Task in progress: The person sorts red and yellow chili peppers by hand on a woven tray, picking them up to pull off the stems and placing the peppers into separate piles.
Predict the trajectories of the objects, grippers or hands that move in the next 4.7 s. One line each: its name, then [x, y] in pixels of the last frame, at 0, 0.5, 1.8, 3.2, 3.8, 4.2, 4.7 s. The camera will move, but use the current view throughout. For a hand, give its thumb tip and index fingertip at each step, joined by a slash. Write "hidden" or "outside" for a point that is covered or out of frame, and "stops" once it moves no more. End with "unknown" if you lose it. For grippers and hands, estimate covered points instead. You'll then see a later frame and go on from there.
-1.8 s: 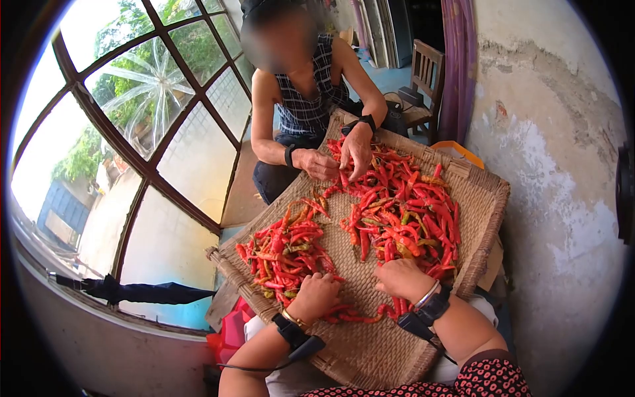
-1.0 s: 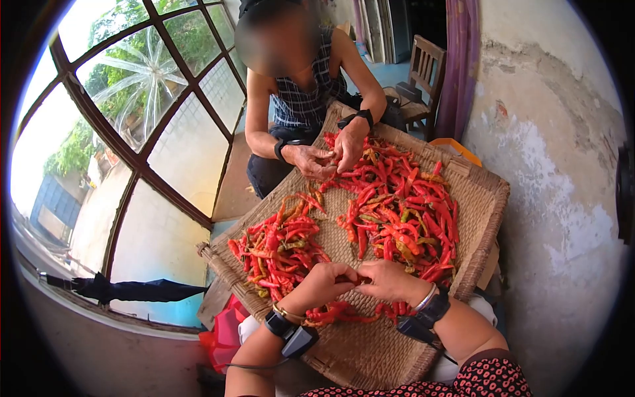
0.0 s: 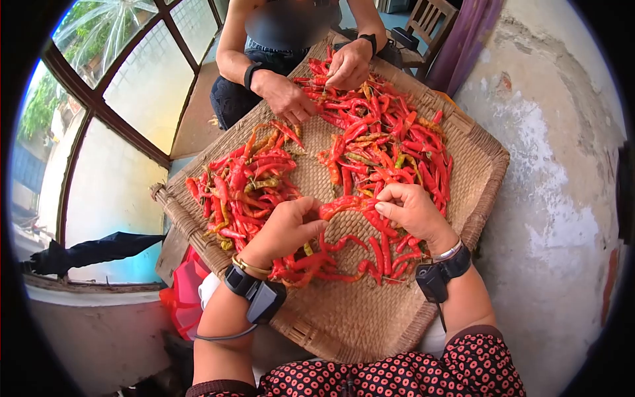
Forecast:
large wrinkled red chili: [345, 204] [364, 194] hidden hidden hidden hidden hidden
slender red chili: hidden hidden [340, 209] [347, 210] [349, 212] [356, 215] hidden
small orange-red chili: hidden hidden hidden hidden hidden [319, 207] [345, 200]
left hand: [324, 225]/[321, 216] [320, 225]/[315, 212] [331, 204]/[328, 209] [333, 222]/[341, 211] [335, 225]/[339, 218] [323, 215]/[323, 210] [329, 216]/[328, 220]
right hand: [376, 207]/[378, 209] [381, 198]/[384, 196] [347, 227]/[348, 235] [345, 219]/[339, 203] [353, 215]/[349, 215] [371, 192]/[367, 195] [360, 198]/[355, 182]

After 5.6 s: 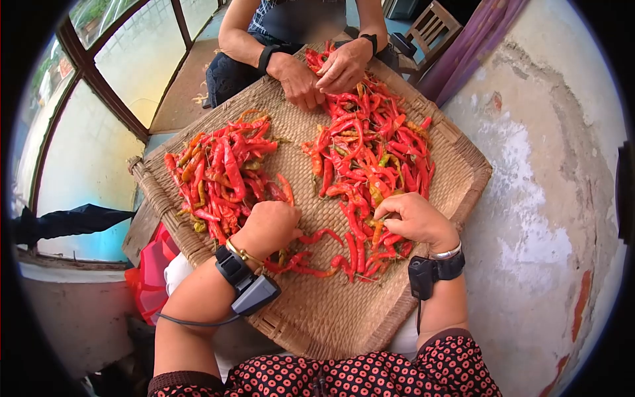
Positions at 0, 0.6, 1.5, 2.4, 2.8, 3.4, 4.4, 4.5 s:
orange-red chili: [378, 230] [352, 214] [339, 213] hidden hidden hidden hidden hidden
curved red chili: [323, 233] [323, 233] [323, 233] [326, 229] [327, 227] [341, 188] hidden hidden
thin yellow-green chili: hidden hidden [312, 259] [321, 252] [325, 248] [325, 228] [349, 154] [349, 154]
left hand: [298, 235]/[286, 224] [302, 228]/[295, 224] [319, 221]/[320, 199] [311, 250]/[314, 238] [321, 227]/[321, 223] [317, 212]/[316, 208] [311, 252]/[312, 240] [306, 269]/[303, 256]
right hand: [389, 222]/[379, 217] [351, 218]/[350, 208] [337, 229]/[337, 227] [329, 229]/[326, 217] [327, 242]/[324, 231] [351, 192]/[348, 179] [369, 170]/[376, 148] [362, 177]/[364, 163]

